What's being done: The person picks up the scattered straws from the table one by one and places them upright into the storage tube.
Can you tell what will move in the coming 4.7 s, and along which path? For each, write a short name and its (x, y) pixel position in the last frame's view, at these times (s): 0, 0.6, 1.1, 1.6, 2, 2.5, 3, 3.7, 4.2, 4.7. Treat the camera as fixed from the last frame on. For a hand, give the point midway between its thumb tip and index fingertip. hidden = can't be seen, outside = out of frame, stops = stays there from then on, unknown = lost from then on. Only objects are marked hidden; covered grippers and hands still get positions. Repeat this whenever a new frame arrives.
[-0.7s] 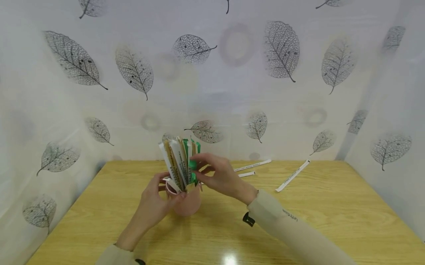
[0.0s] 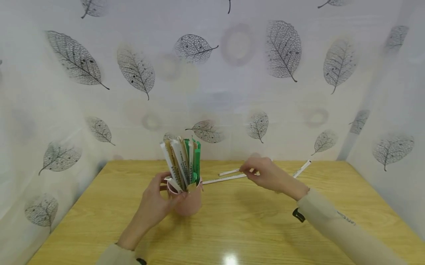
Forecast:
white paper-wrapped straw: (297, 174) (294, 176) (296, 180) (293, 184) (281, 180) (267, 170) (244, 157) (213, 145) (201, 154) (197, 164)
right hand: (242, 174) (281, 184) (278, 191) (270, 185) (260, 172) (252, 155) (242, 138) (221, 121) (206, 131) (198, 144)

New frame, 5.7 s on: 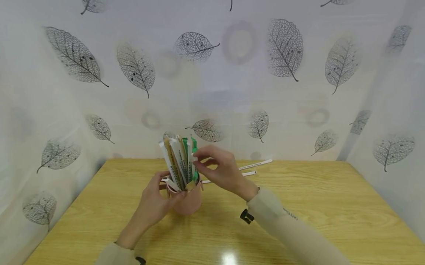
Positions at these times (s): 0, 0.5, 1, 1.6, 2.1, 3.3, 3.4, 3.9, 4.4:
white paper-wrapped straw: (229, 177) (229, 177) (229, 177) (236, 187) (243, 181) (213, 148) (209, 145) (198, 145) (197, 158)
right hand: (195, 161) (217, 153) (213, 182) (217, 195) (223, 182) (212, 134) (209, 131) (200, 131) (197, 146)

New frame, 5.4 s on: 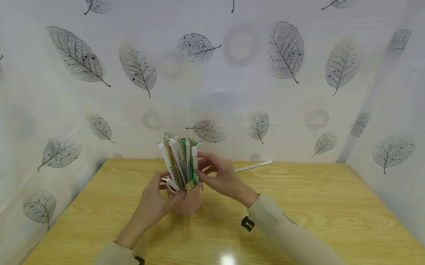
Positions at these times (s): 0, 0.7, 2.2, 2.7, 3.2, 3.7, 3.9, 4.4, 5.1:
white paper-wrapped straw: (246, 168) (246, 168) (250, 177) (254, 177) (250, 167) (231, 159) (224, 154) (209, 144) (196, 159)
right hand: (195, 165) (219, 158) (224, 186) (227, 175) (227, 156) (224, 138) (223, 131) (217, 120) (197, 136)

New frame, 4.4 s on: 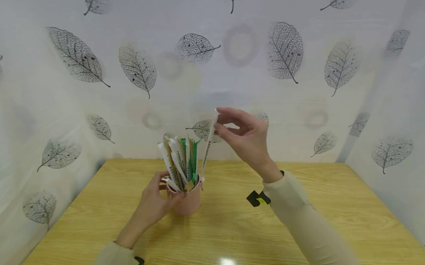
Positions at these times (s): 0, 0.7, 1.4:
white paper-wrapped straw: (209, 144) (196, 159) (194, 169)
right hand: (217, 120) (197, 136) (194, 154)

